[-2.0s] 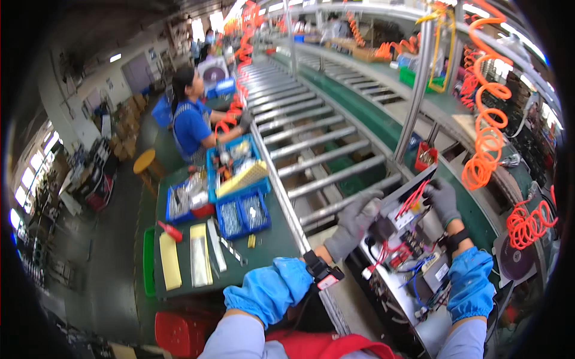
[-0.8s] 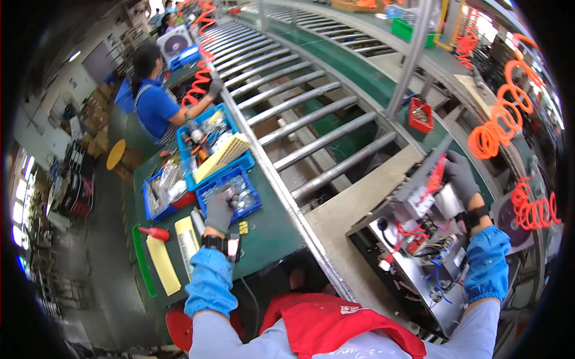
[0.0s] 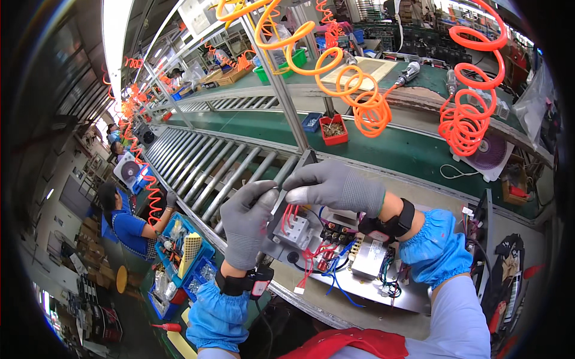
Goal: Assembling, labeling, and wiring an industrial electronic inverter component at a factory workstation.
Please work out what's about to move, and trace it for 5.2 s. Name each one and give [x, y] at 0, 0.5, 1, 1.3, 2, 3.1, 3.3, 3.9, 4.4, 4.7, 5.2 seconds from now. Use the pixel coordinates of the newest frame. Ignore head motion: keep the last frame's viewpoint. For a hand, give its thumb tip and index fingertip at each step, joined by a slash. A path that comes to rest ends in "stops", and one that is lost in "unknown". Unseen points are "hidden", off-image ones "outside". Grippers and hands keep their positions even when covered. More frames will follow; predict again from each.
small silver metal nut: [279, 189] hidden hidden hidden hidden hidden hidden hidden hidden [217, 272] [245, 269]
left hand: [271, 193]/[271, 184] [251, 198]/[253, 191] [256, 213]/[258, 208] [258, 214]/[260, 208] [258, 204]/[262, 192] [197, 280]/[195, 279] [214, 289]/[211, 287] [215, 286]/[216, 286] [191, 262]/[194, 255] [217, 279]/[220, 262] [252, 277]/[247, 260]
right hand: [293, 201]/[289, 191] [320, 171]/[320, 169] [312, 183]/[312, 179] [312, 181]/[316, 178] [291, 186]/[290, 181] [243, 276]/[252, 268] [222, 285]/[230, 278] [214, 289]/[224, 285] [222, 279]/[232, 277] [219, 276]/[225, 270] [247, 274]/[256, 272]

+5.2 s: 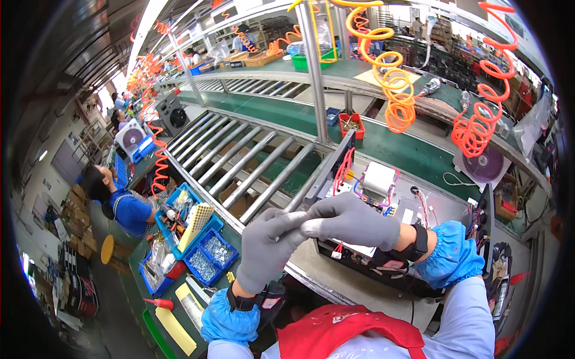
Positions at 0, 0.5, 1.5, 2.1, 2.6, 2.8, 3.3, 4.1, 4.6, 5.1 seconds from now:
small silver metal nut: [302, 224] [323, 186] hidden hidden hidden hidden hidden hidden hidden hidden
left hand: [307, 233]/[304, 215] [318, 207]/[318, 175] [320, 179]/[311, 174] [320, 181]/[312, 175] [320, 181]/[312, 174] [321, 182]/[314, 175] [322, 184]/[316, 177] [287, 225]/[292, 222] [219, 255]/[219, 254] [223, 253]/[224, 254]
right hand: [309, 227]/[309, 230] [333, 185]/[328, 190] [337, 169]/[341, 167] [336, 170]/[343, 169] [338, 168]/[342, 171] [339, 168]/[344, 171] [342, 168]/[345, 170] [356, 160]/[353, 159] [363, 154]/[361, 158] [359, 161]/[359, 166]

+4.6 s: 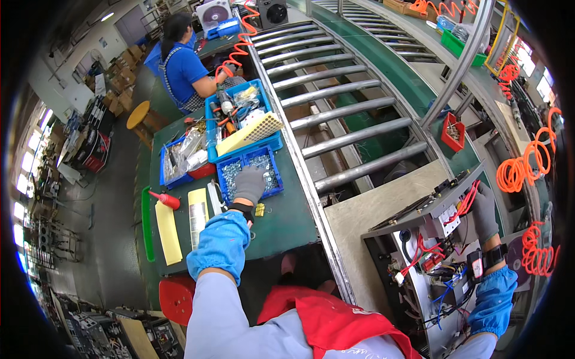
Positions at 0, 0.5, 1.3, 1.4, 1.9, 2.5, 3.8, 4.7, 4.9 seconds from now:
small silver metal washer: hidden hidden hidden hidden hidden hidden [439, 180] [465, 199] [463, 200]
left hand: [260, 178]/[260, 177] [265, 178]/[265, 178] [246, 173]/[247, 168] [248, 174]/[250, 169] [244, 180]/[249, 176] [244, 192]/[242, 188] [437, 186]/[439, 173] [462, 207]/[463, 177] [461, 206]/[463, 182]
right hand: [469, 187]/[464, 187] [464, 192]/[459, 194] [470, 189]/[464, 189] [470, 188]/[464, 189] [471, 192]/[464, 193] [469, 188]/[464, 191] [488, 195]/[478, 187] [473, 209]/[463, 198] [468, 210]/[463, 198]

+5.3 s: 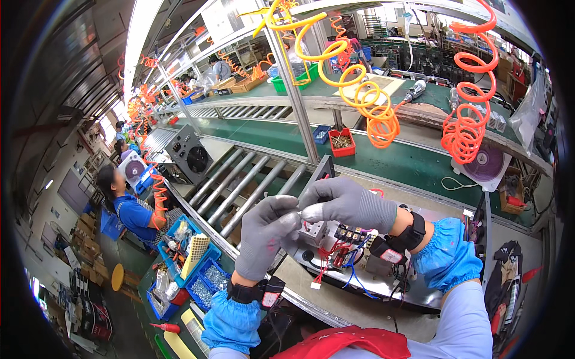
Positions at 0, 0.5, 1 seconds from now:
small silver metal washer: [300, 213] [301, 213] [332, 179]
left hand: [292, 216]/[292, 201] [298, 212]/[292, 198] [326, 188]/[327, 177]
right hand: [308, 213]/[303, 212] [308, 214]/[306, 210] [337, 177]/[338, 178]

